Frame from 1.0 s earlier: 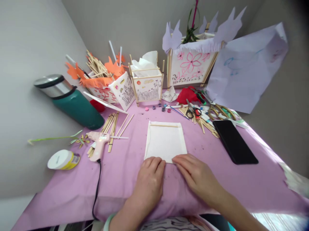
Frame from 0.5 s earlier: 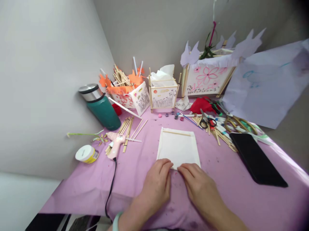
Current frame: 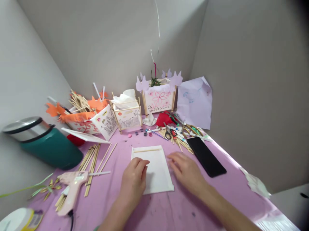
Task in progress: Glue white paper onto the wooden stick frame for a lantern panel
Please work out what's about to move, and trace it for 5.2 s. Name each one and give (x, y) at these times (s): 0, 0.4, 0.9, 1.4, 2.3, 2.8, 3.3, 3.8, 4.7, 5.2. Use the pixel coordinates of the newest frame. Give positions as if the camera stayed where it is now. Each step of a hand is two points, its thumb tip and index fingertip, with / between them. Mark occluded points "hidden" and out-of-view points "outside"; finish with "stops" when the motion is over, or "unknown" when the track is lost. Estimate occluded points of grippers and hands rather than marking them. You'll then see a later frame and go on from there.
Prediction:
white paper panel with wooden stick frame: (154, 169) (154, 169) (154, 169) (150, 170) (150, 169) (149, 169) (151, 169) (150, 169) (151, 168) (143, 166)
black-handled scissors: (169, 132) (167, 128) (183, 151) (205, 203) (195, 205) (192, 202) (196, 185) stops
left hand: (144, 167)/(149, 164) (143, 169)/(149, 166) (143, 168)/(147, 167) (172, 187)/(177, 188) (170, 184)/(172, 188) (170, 185)/(172, 187) (158, 182)/(163, 180) (170, 200)/(174, 195) (134, 152)/(137, 149) (122, 176)/(119, 180)
right hand: (171, 160)/(167, 159) (166, 132)/(169, 130) (186, 156)/(184, 148) (214, 214)/(200, 198) (202, 214)/(193, 204) (198, 207)/(192, 203) (202, 191)/(193, 182) (198, 189)/(192, 179) stops

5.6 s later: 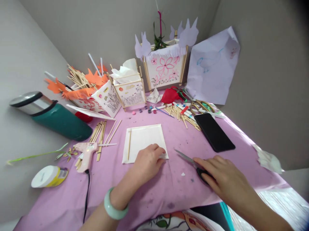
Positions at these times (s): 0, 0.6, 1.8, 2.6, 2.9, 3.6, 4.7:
black-handled scissors: (197, 167) (190, 171) (183, 167) (188, 146) stops
left hand: (163, 159)/(165, 155) (165, 154)/(167, 158) (162, 150)/(165, 152) (163, 170)/(169, 158) (165, 166)/(169, 160) (147, 144)/(143, 133) (145, 139)/(141, 133)
right hand: (202, 171)/(194, 161) (197, 177)/(189, 168) (190, 171)/(187, 172) (183, 155)/(179, 155) (173, 161)/(167, 157) (151, 139)/(155, 129) (147, 140)/(148, 131)

